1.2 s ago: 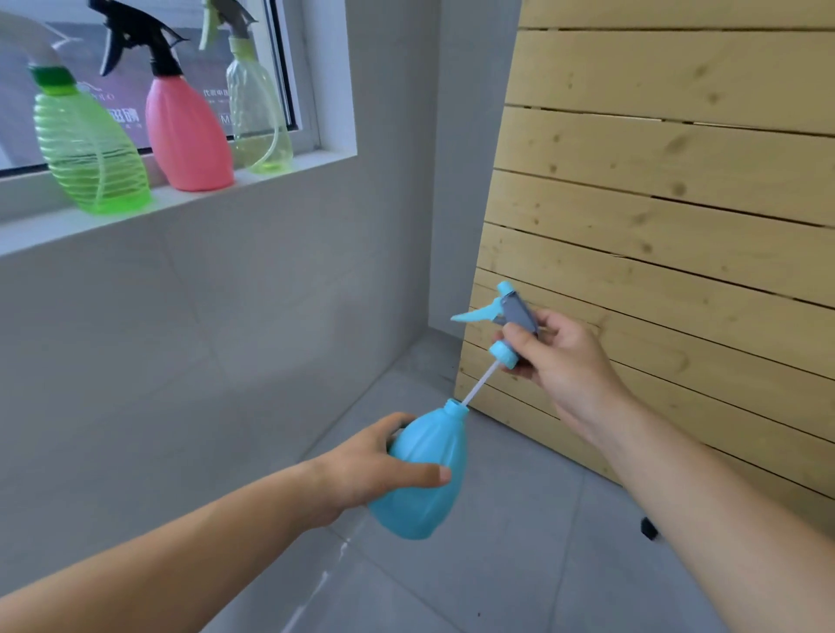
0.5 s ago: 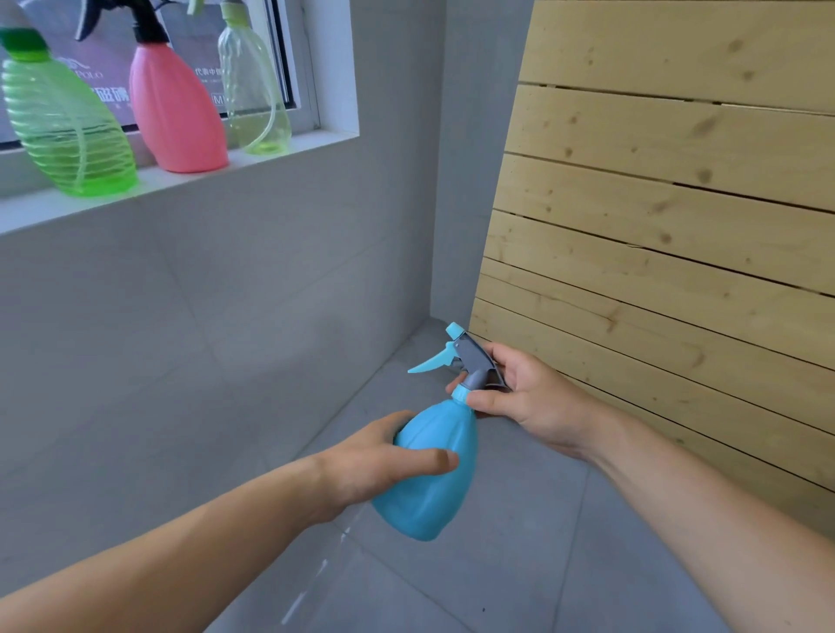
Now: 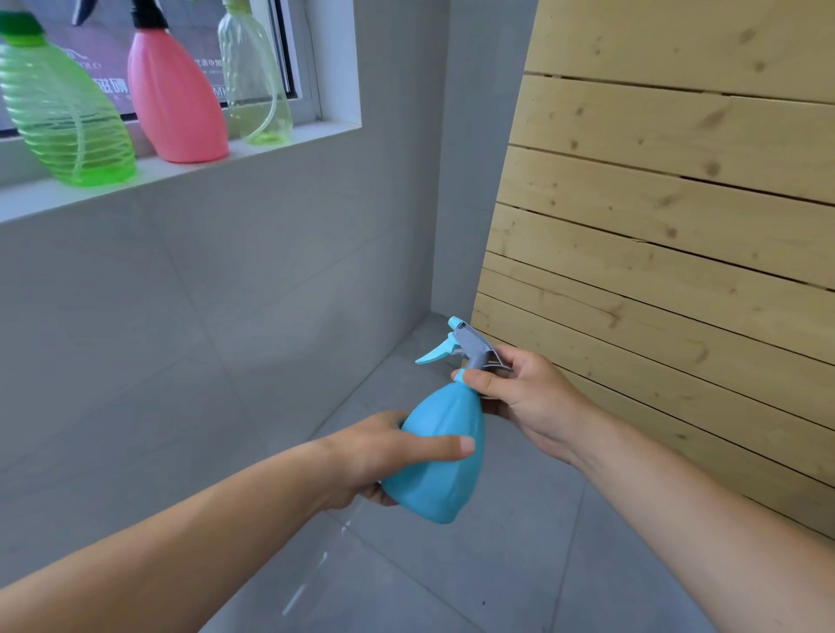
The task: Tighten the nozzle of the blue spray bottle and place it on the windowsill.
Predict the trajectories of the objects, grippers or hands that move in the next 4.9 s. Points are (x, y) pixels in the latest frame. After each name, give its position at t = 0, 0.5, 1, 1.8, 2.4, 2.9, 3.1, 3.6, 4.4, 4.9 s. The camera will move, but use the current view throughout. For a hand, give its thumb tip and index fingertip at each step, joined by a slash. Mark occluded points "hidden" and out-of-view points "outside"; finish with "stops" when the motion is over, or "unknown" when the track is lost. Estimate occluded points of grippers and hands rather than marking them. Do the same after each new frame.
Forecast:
blue spray bottle: (438, 452) (437, 447) (439, 448) (436, 445) (434, 441) (431, 437) (432, 436) (308, 311) outside outside
blue and grey trigger nozzle: (470, 345) (472, 346) (468, 344) (459, 336) (457, 327) (466, 323) (465, 323) (276, 158) outside outside
left hand: (476, 448)/(454, 444) (465, 421)/(441, 433) (452, 423)/(452, 443) (446, 407)/(461, 430) (465, 413)/(445, 412) (454, 397)/(451, 406) (455, 394)/(446, 405) (286, 292)/(299, 288) outside outside
right hand: (461, 375)/(458, 362) (463, 371)/(458, 364) (459, 369)/(453, 361) (461, 356)/(450, 354) (459, 350)/(450, 343) (465, 351)/(456, 340) (465, 350)/(456, 338) (326, 321)/(323, 263) outside outside

